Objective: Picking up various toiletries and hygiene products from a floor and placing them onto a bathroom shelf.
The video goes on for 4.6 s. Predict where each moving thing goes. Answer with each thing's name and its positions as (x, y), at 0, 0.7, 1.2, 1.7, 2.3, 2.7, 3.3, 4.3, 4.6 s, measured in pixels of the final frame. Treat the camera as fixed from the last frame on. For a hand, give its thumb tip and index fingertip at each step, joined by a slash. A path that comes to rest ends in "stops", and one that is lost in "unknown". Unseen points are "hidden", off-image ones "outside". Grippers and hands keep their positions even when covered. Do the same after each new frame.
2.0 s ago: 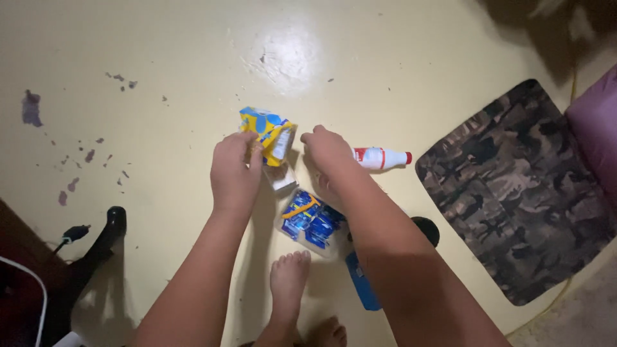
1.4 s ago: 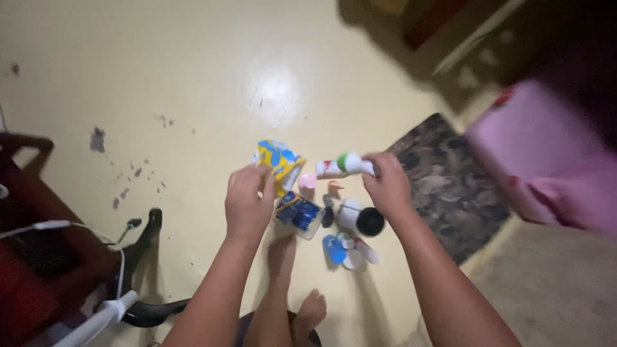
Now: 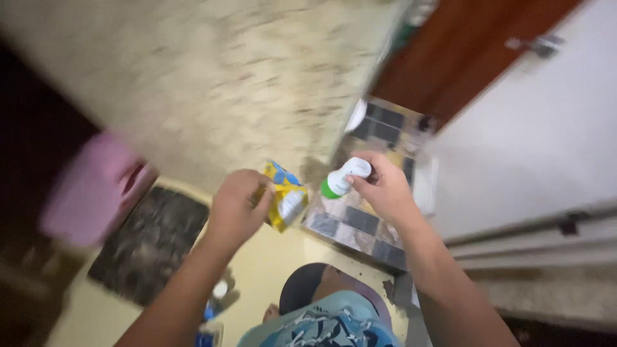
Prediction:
yellow plastic pouch: (285, 196) (409, 146) (411, 87) outside outside outside outside outside outside
white roll-on deodorant with green cap: (345, 178) (464, 158) (423, 127) (421, 16) outside outside outside outside outside
left hand: (270, 192)/(266, 183) (398, 136)/(396, 129) (397, 70)/(403, 62) outside outside outside outside outside outside
right hand: (348, 179)/(354, 158) (466, 153)/(480, 127) (425, 125)/(427, 107) (426, 7)/outside outside outside outside outside outside

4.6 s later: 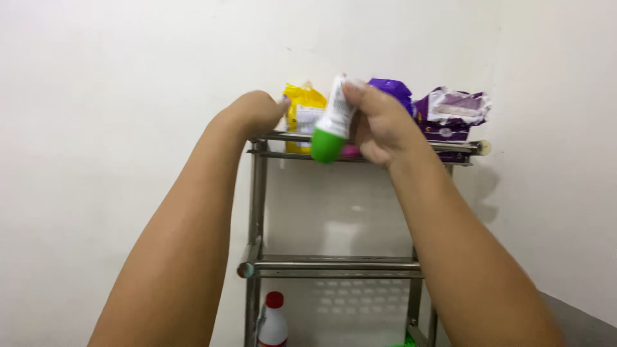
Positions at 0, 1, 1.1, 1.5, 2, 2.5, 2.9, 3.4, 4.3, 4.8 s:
yellow plastic pouch: (305, 118) (264, 114) (264, 114) (264, 114) (264, 114) (264, 114) hidden hidden hidden hidden
white roll-on deodorant with green cap: (335, 120) (263, 120) (264, 121) (251, 132) (251, 132) (251, 132) hidden hidden hidden hidden
left hand: (288, 103)/(268, 122) (240, 86)/(278, 123) (242, 88)/(274, 126) (233, 95)/(272, 126) (202, 122)/(236, 125) (178, 271)/(188, 243) outside unknown
right hand: (348, 80)/(332, 85) (281, 120)/(280, 97) (285, 116)/(287, 94) (292, 96)/(300, 109) (283, 157)/(286, 128) (284, 296)/(280, 275) outside unknown

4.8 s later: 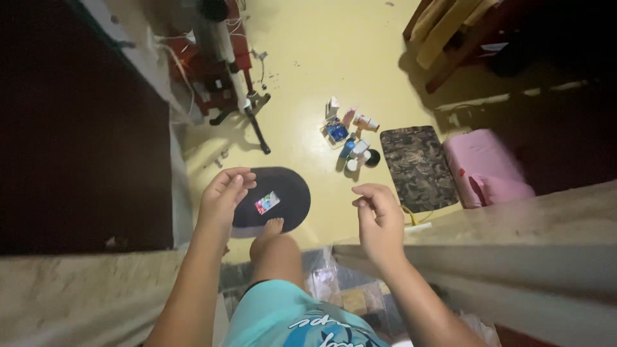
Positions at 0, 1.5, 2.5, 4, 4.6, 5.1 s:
white and blue Cetaphil soap box: (329, 110) (329, 110) (313, 91) (356, 109) (395, 202) (376, 320)
pair of white and beige soap boxes: (335, 105) (335, 105) (321, 88) (372, 117) (410, 236) outside
left hand: (239, 177)/(247, 172) (279, 131)/(288, 138) (307, 74)/(312, 88) (362, 98)/(367, 104) (404, 204)/(412, 206) (380, 326)/(385, 329)
right hand: (362, 202)/(356, 191) (330, 146)/(330, 138) (327, 69)/(322, 80) (385, 100)/(374, 102) (432, 250)/(429, 224) outside

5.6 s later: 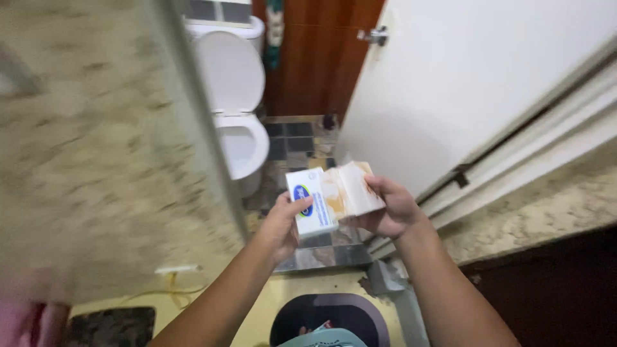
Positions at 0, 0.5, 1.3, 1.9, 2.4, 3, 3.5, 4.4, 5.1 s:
white and blue Cetaphil soap box: (310, 201) (319, 123) (302, 30) outside outside outside outside outside outside
pair of white and beige soap boxes: (351, 191) (368, 100) outside outside outside outside outside outside outside
left hand: (310, 198)/(305, 190) (309, 117)/(314, 120) (294, 26)/(302, 32) outside outside outside outside outside outside
right hand: (370, 175)/(340, 176) (379, 109)/(355, 108) (346, 18)/(332, 16) outside outside outside outside outside outside

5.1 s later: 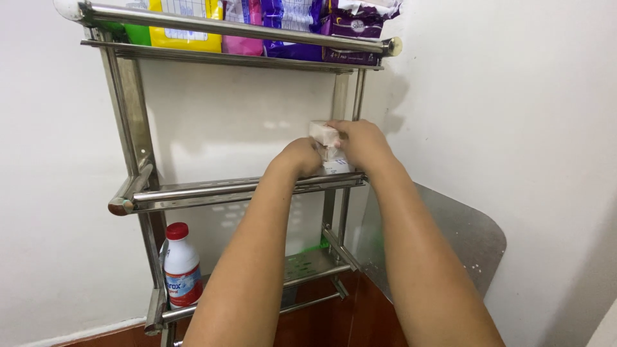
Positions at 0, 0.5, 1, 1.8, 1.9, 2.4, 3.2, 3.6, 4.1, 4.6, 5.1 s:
pair of white and beige soap boxes: (326, 140) (328, 139) (325, 140) (365, 166) (365, 166) hidden hidden hidden hidden hidden hidden
left hand: (318, 157)/(318, 152) (325, 159)/(316, 146) (311, 159)/(301, 134) outside/(177, 343) outside unknown
right hand: (337, 144)/(327, 123) (343, 140)/(335, 120) (343, 151)/(340, 123) (306, 316)/(294, 305) outside/(274, 337) outside unknown

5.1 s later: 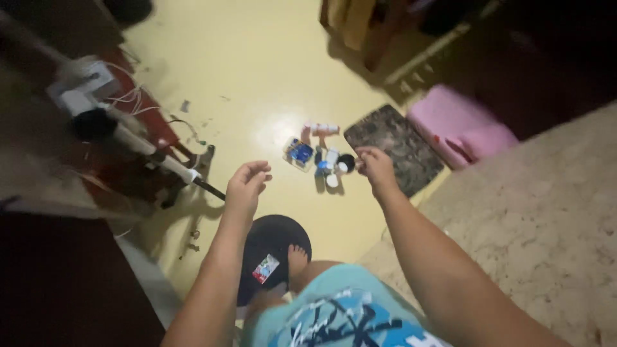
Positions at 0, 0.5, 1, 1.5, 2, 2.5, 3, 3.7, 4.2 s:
clear tub of blue sachets with a yellow razor: (299, 153) (299, 153) (299, 153) (299, 153) (299, 153) (290, 33) (301, 69) (437, 128) (497, 206)
left hand: (263, 171)/(267, 162) (275, 150)/(280, 146) (275, 123)/(278, 124) (272, 85)/(273, 89) (283, 59)/(285, 66) (282, 52)/(284, 57) (286, 81)/(288, 79) (413, 127)/(405, 128) (530, 162)/(558, 149)
right hand: (363, 154)/(357, 151) (363, 141)/(357, 138) (356, 122)/(351, 118) (327, 69)/(325, 72) (315, 32)/(316, 27) (312, 44)/(310, 40) (327, 71)/(325, 69) (453, 165)/(465, 155) (519, 264)/(534, 253)

